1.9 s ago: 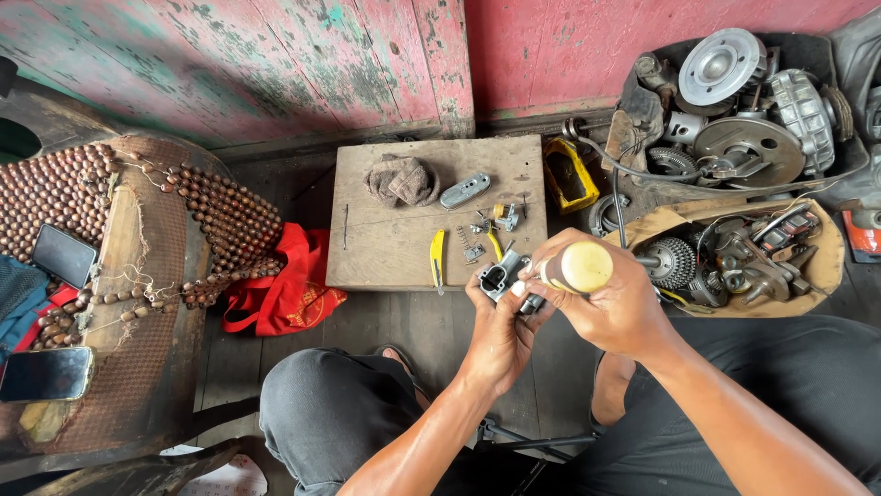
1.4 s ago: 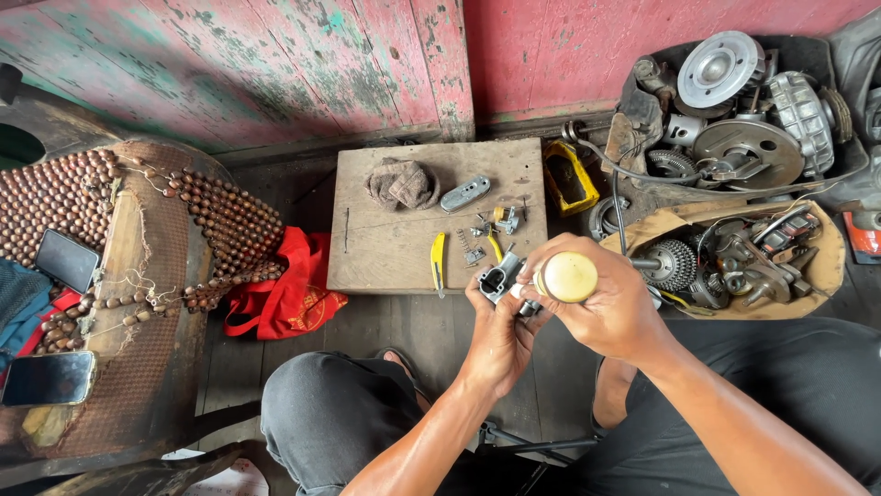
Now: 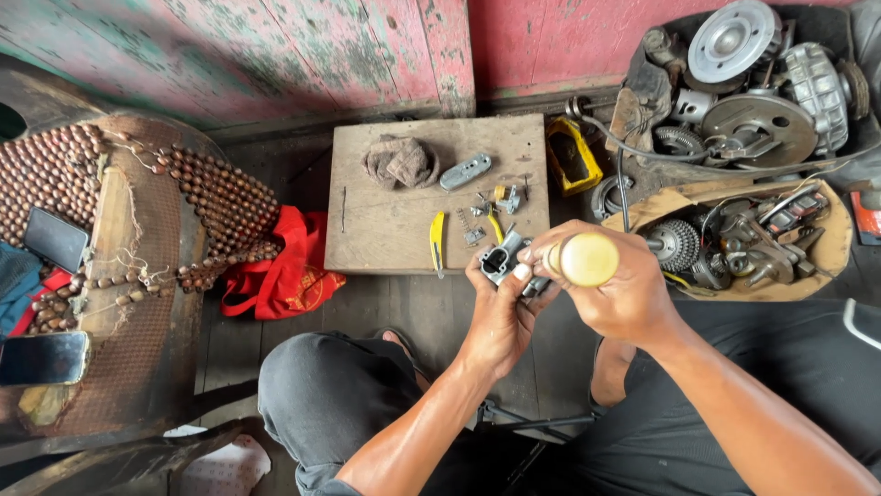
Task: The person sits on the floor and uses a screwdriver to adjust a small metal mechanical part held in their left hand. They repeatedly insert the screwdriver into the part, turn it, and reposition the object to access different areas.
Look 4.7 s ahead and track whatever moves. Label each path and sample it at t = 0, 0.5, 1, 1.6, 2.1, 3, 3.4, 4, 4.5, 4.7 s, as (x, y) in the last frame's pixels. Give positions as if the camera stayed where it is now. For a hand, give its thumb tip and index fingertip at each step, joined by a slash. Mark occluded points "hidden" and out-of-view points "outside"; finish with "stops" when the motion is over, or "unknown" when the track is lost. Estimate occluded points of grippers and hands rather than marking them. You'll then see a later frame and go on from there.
yellow and maroon screwdriver: (567, 260) (588, 226) (539, 228) (545, 254) (537, 270) (604, 222) (591, 236) (576, 252) (570, 260) (564, 249)
right hand: (541, 257)/(537, 257) (550, 244)/(531, 248) (535, 263)/(534, 259) (536, 271)/(556, 283) (547, 282)/(555, 287) (563, 248)/(550, 240) (552, 259)/(538, 252) (551, 270)/(538, 253) (541, 272)/(536, 255) (546, 269)/(547, 252)

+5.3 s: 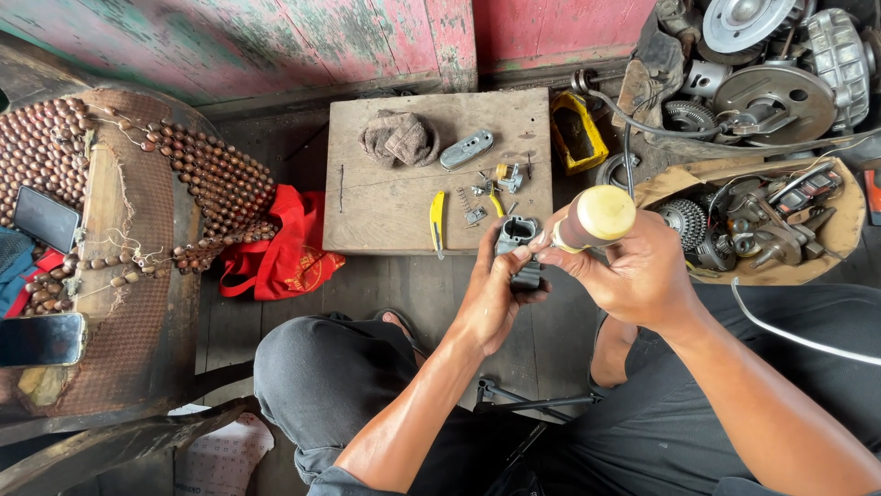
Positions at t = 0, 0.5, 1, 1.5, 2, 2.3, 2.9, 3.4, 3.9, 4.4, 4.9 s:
gray metal carburetor body: (520, 249) (520, 250) (518, 251) (518, 252) (517, 247) (514, 245) (493, 240) (484, 239) (476, 244) (451, 241) (446, 243)
yellow and maroon screwdriver: (571, 231) (566, 240) (564, 239) (575, 222) (546, 190) (567, 167) (604, 197) (588, 248) (590, 241) stops
left hand: (526, 247)/(508, 222) (523, 244)/(507, 223) (518, 241)/(505, 226) (517, 244)/(504, 226) (512, 240)/(500, 221) (507, 240)/(499, 220) (484, 236)/(481, 215) (468, 243)/(474, 214) (456, 249)/(471, 219) (427, 251)/(444, 221) (425, 252)/(437, 225)
right hand: (545, 250)/(552, 233) (538, 253)/(542, 234) (539, 249)/(527, 237) (554, 235)/(529, 233) (560, 226)/(542, 233) (571, 207)/(552, 208) (589, 213)/(600, 229) (580, 262)/(585, 268) (577, 248)/(585, 257) (579, 240)/(587, 255) (581, 249)/(588, 256)

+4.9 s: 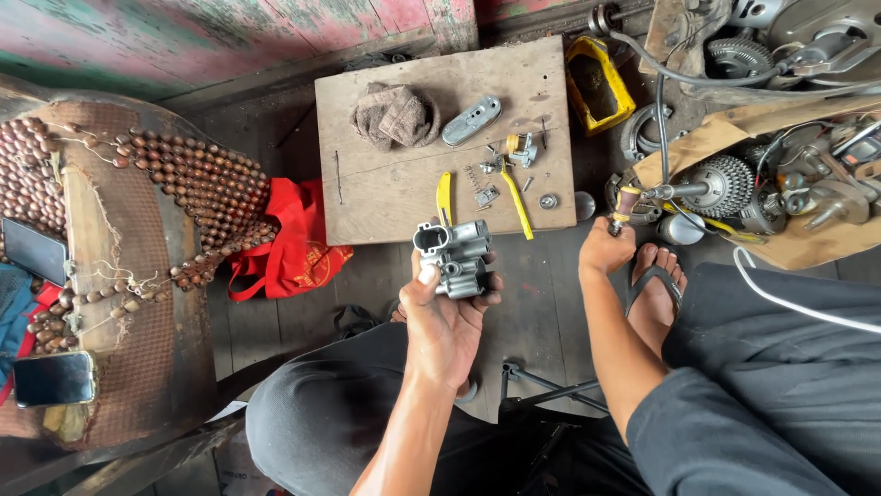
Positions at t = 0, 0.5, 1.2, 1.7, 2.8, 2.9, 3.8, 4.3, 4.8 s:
gray metal carburetor body: (456, 255) (451, 250) (467, 241) (481, 236) (457, 249) (457, 254) (447, 263) (442, 249) (413, 259)
yellow and maroon screwdriver: (622, 211) (537, 167) hidden hidden (501, 268) (494, 276) (486, 262) (503, 234) (514, 191)
left hand: (432, 271)/(444, 232) (434, 256)/(440, 226) (448, 250)/(451, 210) (463, 246)/(461, 205) (454, 262)/(431, 223) (451, 258)/(435, 227) (458, 254)/(426, 251) (455, 236)/(414, 239) (394, 249)/(379, 248)
right hand: (606, 218)/(615, 224) (526, 184)/(536, 197) unknown

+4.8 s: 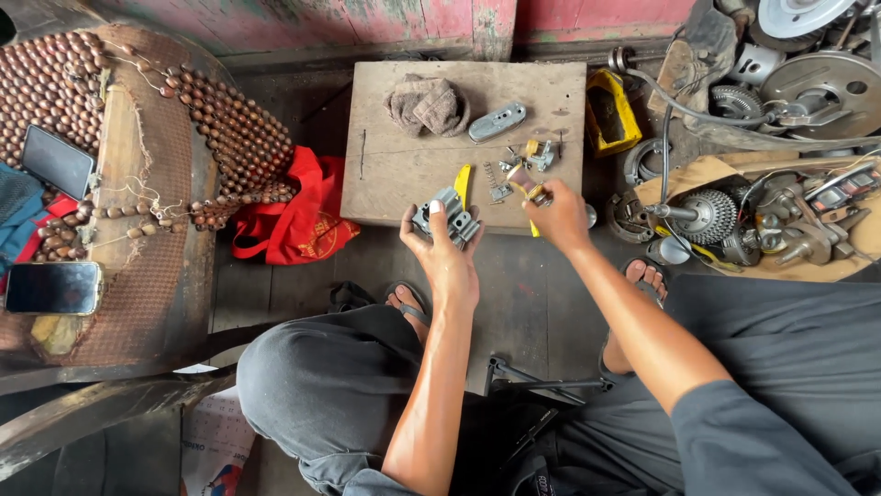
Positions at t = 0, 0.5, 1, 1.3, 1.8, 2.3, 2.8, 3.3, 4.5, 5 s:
gray metal carburetor body: (447, 219) (443, 224) (459, 225) (484, 208) (487, 202) (492, 201) (481, 212) (481, 217) (511, 246) (516, 249)
yellow and maroon screwdriver: (531, 190) (513, 195) (590, 126) (620, 105) (658, 147) (669, 171) (691, 182) (685, 201) (718, 261) (727, 272)
left hand: (437, 202)/(413, 208) (423, 208)/(412, 212) (415, 210)/(431, 209) (446, 184)/(455, 182) (461, 181)/(480, 170) (454, 180)/(488, 165) (429, 181)/(483, 162) (421, 187)/(490, 174) (460, 195)/(539, 203) (465, 198)/(529, 204)
right hand: (524, 203)/(541, 193) (512, 207)/(523, 193) (584, 133)/(587, 138) (615, 110)/(601, 108) (656, 159)/(649, 128) (663, 189)/(668, 157) (687, 191)/(697, 173) (665, 211)/(705, 181) (691, 262)/(734, 237) (699, 269)/(745, 243)

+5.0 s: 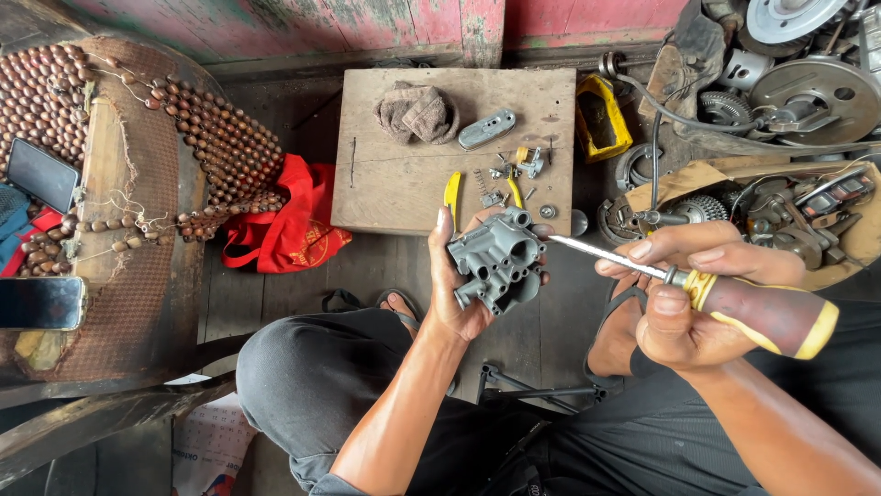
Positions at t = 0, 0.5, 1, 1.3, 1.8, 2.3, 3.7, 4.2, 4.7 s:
gray metal carburetor body: (496, 260) (486, 241) (470, 244) (458, 250) (491, 236) (522, 258) stops
yellow and maroon screwdriver: (697, 289) (667, 275) (660, 200) (641, 186) (681, 187) (691, 182) (678, 220) (673, 226) (671, 232)
left hand: (444, 210)/(507, 215) (446, 211)/(501, 189) (403, 209)/(465, 186) (403, 213)/(466, 194) (448, 213)/(506, 206) (491, 228)/(527, 236) (514, 246)/(527, 233) stops
right hand: (668, 286)/(714, 260) (637, 273)/(687, 246) (633, 197)/(668, 178) (618, 184)/(635, 170) (658, 186)/(679, 172) (652, 183)/(692, 165) (650, 233)/(671, 157) (648, 235)/(670, 160) (646, 242)/(666, 164)

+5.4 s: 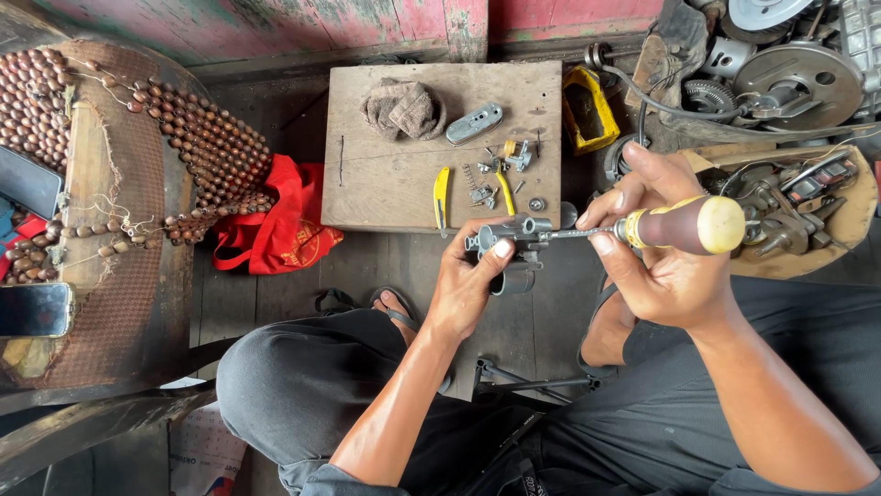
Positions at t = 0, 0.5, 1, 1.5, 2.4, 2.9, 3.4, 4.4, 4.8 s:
gray metal carburetor body: (509, 251) (523, 252) (529, 251) (532, 253) (536, 255) (532, 253) stops
yellow and maroon screwdriver: (635, 229) (625, 225) (616, 228) (616, 230) (616, 224) (619, 217) (625, 224) (617, 235) (623, 238)
right hand: (602, 232)/(632, 154) (592, 235)/(624, 209) (575, 237)/(596, 229) (576, 236)/(597, 230) (597, 225)/(594, 230) (587, 223)/(594, 219) (600, 224)/(597, 231) (569, 246)/(604, 225) (575, 242)/(606, 225)

